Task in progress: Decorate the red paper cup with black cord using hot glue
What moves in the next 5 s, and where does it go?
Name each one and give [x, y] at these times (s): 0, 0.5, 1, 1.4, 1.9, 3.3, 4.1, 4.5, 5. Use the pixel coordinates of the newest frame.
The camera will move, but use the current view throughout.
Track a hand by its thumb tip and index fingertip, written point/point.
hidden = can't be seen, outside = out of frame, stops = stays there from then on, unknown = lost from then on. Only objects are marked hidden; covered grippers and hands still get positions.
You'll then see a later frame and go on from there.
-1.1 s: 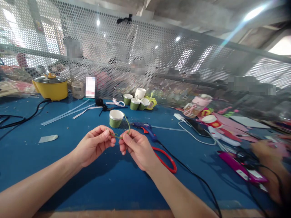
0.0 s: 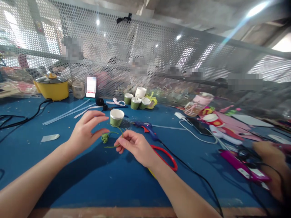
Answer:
short green cord piece: [121, 139] [118, 139] [121, 137] [120, 138] [117, 141] [109, 120] [107, 124] stops
blue hot glue gun: [145, 127] [145, 127] [145, 127] [145, 127] [145, 127] [146, 126] [143, 110] [141, 113] [140, 125]
left hand: [107, 129]/[110, 120] [109, 131]/[108, 135] [111, 131]/[108, 138] [113, 136]/[113, 144] [113, 144]/[112, 148] [112, 123]/[110, 127] [108, 124]/[109, 132] stops
right hand: [118, 138]/[119, 143] [113, 144]/[115, 149] [120, 138]/[120, 147] [124, 134]/[124, 147] [124, 136]/[123, 146] [151, 130]/[151, 131] [146, 118]/[145, 121] [141, 121]/[137, 122] [134, 129]/[132, 136]

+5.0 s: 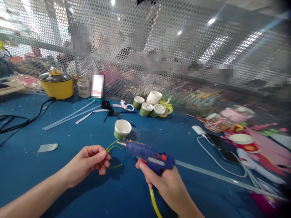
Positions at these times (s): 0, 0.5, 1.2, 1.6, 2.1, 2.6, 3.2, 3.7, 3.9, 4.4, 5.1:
blue hot glue gun: [149, 156] [147, 160] [149, 161] [147, 162] [146, 163] [147, 163] [146, 163] [149, 162] [146, 163] stops
right hand: [139, 161]/[137, 167] [137, 165]/[139, 165] [142, 164]/[139, 164] [143, 163]/[138, 166] [143, 166]/[138, 166] [144, 164]/[138, 167] [141, 167]/[139, 165] [145, 163]/[139, 166] [141, 167]/[139, 163] [142, 167]/[138, 166] [139, 168]/[137, 166]

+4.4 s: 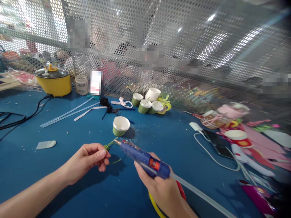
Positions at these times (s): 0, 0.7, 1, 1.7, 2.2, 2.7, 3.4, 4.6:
blue hot glue gun: [145, 159] [143, 160] [146, 157] [144, 161] [146, 157] [150, 157] [147, 152] [145, 153]

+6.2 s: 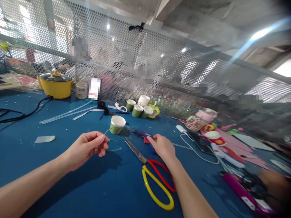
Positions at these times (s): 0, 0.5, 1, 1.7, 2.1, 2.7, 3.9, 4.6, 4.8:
blue hot glue gun: [144, 136] [138, 134] [148, 134] [148, 137] [148, 144] [147, 146] [147, 147] [149, 147] [145, 148]
left hand: [106, 136]/[108, 142] [105, 135]/[107, 141] [104, 134]/[106, 139] [98, 132]/[102, 134] stops
right hand: [149, 136]/[151, 140] [143, 135]/[144, 140] [150, 142]/[150, 141] [140, 145]/[137, 148] [138, 149]/[141, 159] [138, 150]/[138, 158] [139, 152]/[138, 146] [141, 150]/[138, 149] [140, 149]/[136, 151]

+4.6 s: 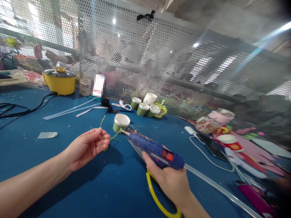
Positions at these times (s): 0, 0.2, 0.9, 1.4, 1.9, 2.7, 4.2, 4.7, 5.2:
short green cord piece: [103, 133] [103, 134] [103, 134] [104, 134] [104, 135] [104, 134] [133, 112] [129, 108] [126, 107]
blue hot glue gun: [156, 151] [151, 151] [156, 151] [157, 151] [155, 150] [154, 146] [152, 138] stops
left hand: [101, 131]/[104, 133] [101, 131]/[104, 133] [101, 131]/[105, 133] [101, 132]/[105, 134] [101, 131]/[105, 134] [101, 131]/[105, 134] [130, 114]/[126, 119] [123, 108]/[123, 110] [123, 109]/[121, 110]
right hand: [147, 154]/[143, 152] [145, 153]/[140, 154] [147, 153]/[142, 154] [145, 155]/[143, 153] [147, 157]/[142, 153] [144, 151]/[143, 158] [136, 115]/[132, 115] [134, 111]/[133, 112] [129, 111]/[128, 112]

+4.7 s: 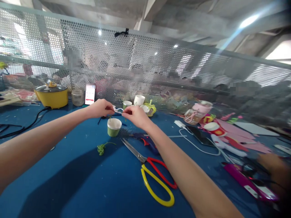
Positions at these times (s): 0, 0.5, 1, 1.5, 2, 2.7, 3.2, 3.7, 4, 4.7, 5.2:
short green cord piece: [118, 113] [116, 112] [117, 115] [116, 116] [116, 117] [114, 137] [116, 155] [120, 160] [120, 160] [118, 159] [120, 161]
green paper cup: [114, 127] [114, 127] [114, 127] [114, 127] [114, 127] [113, 149] [113, 163] [114, 166] stops
left hand: [113, 113]/[112, 115] [113, 114]/[112, 115] [114, 115]/[114, 117] [113, 116]/[112, 118] [108, 129]/[113, 122] [108, 161]/[108, 152] [108, 176]/[110, 164] [109, 178]/[112, 166] [109, 177]/[112, 166] [108, 175]/[115, 169] [106, 173]/[109, 176]
right hand: [122, 114]/[122, 116] [119, 115]/[118, 116] [120, 117]/[119, 118] [120, 119]/[119, 120] [120, 120]/[119, 120] [120, 135]/[118, 136] [118, 157]/[117, 150] [120, 155]/[117, 156] stops

